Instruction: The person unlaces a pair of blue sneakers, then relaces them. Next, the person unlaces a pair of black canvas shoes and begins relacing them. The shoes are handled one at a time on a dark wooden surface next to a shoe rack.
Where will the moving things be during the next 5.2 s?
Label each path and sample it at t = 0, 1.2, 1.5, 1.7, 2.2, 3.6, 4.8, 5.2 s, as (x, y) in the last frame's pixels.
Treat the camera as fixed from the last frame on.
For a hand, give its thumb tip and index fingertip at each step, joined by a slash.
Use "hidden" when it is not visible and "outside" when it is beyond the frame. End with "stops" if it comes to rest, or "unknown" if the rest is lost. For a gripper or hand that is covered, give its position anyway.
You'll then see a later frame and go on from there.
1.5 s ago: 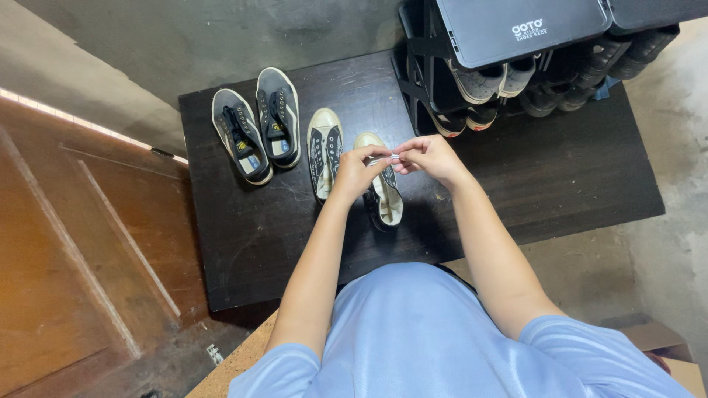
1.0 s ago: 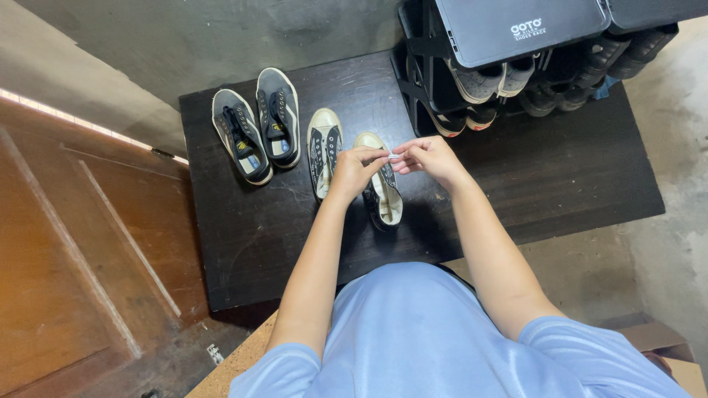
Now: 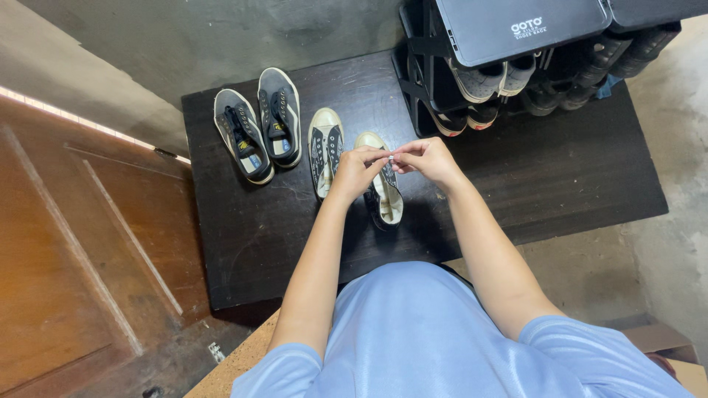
white shoelace: (392, 158) (410, 137) (409, 125) (398, 136) (412, 135) (399, 133) (390, 146) (370, 153)
left hand: (385, 161)/(390, 152) (413, 141)/(408, 136) (410, 128)/(410, 123) (402, 144)/(397, 134) (388, 162)/(383, 158) (390, 154)/(382, 152) (375, 144)/(372, 136) (314, 142)/(306, 130)
right hand: (397, 156)/(393, 154) (432, 139)/(432, 128) (410, 111)/(401, 127) (408, 121)/(415, 140) (425, 114)/(430, 135) (411, 114)/(411, 133) (398, 139)/(399, 154) (399, 158)/(397, 162)

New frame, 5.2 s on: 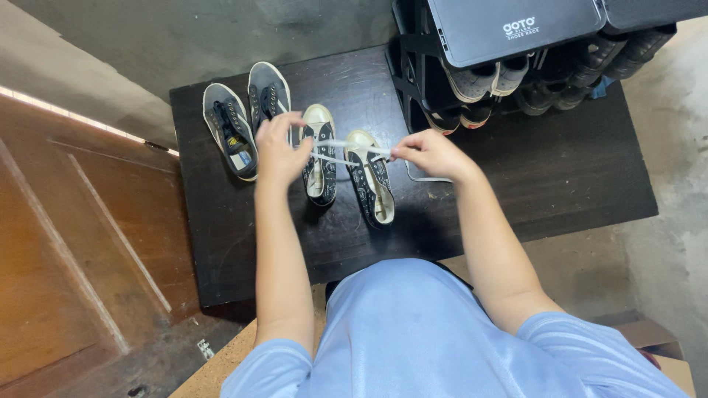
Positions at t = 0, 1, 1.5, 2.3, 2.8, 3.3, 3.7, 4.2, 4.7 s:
white shoelace: (365, 149) (384, 158) (408, 150) (404, 150) (405, 153) (405, 153) (402, 168) (402, 150) (403, 148)
left hand: (308, 138)/(300, 125) (377, 153)/(385, 160) (371, 169)/(365, 169) (374, 167)/(371, 167) (378, 168)/(376, 168) (375, 169)/(373, 169) (372, 170)/(369, 170) (375, 170)/(372, 169) (371, 168)/(371, 156)
right hand: (394, 154)/(392, 158) (379, 165)/(386, 164) (377, 182)/(384, 167) (386, 176)/(383, 166) (415, 151)/(410, 153) (383, 172)/(384, 167) (419, 189)/(428, 193) (382, 169)/(389, 172) (396, 177)/(401, 168)

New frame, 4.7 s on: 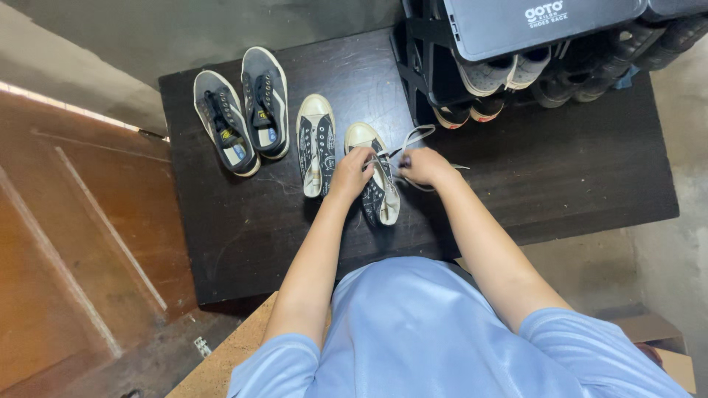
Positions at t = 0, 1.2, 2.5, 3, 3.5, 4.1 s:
white shoelace: (406, 143) (404, 169) (417, 174) (422, 162) (421, 149) (414, 169)
left hand: (373, 165)/(373, 152) (368, 167)/(363, 153) (409, 148)/(408, 137) (407, 136)/(409, 125) (402, 133)/(403, 128) (376, 172)/(354, 151)
right hand: (399, 173)/(403, 163) (378, 155)/(384, 152) (410, 133)/(413, 143) (427, 129)/(432, 146) (437, 119)/(429, 127) (404, 137)/(400, 131)

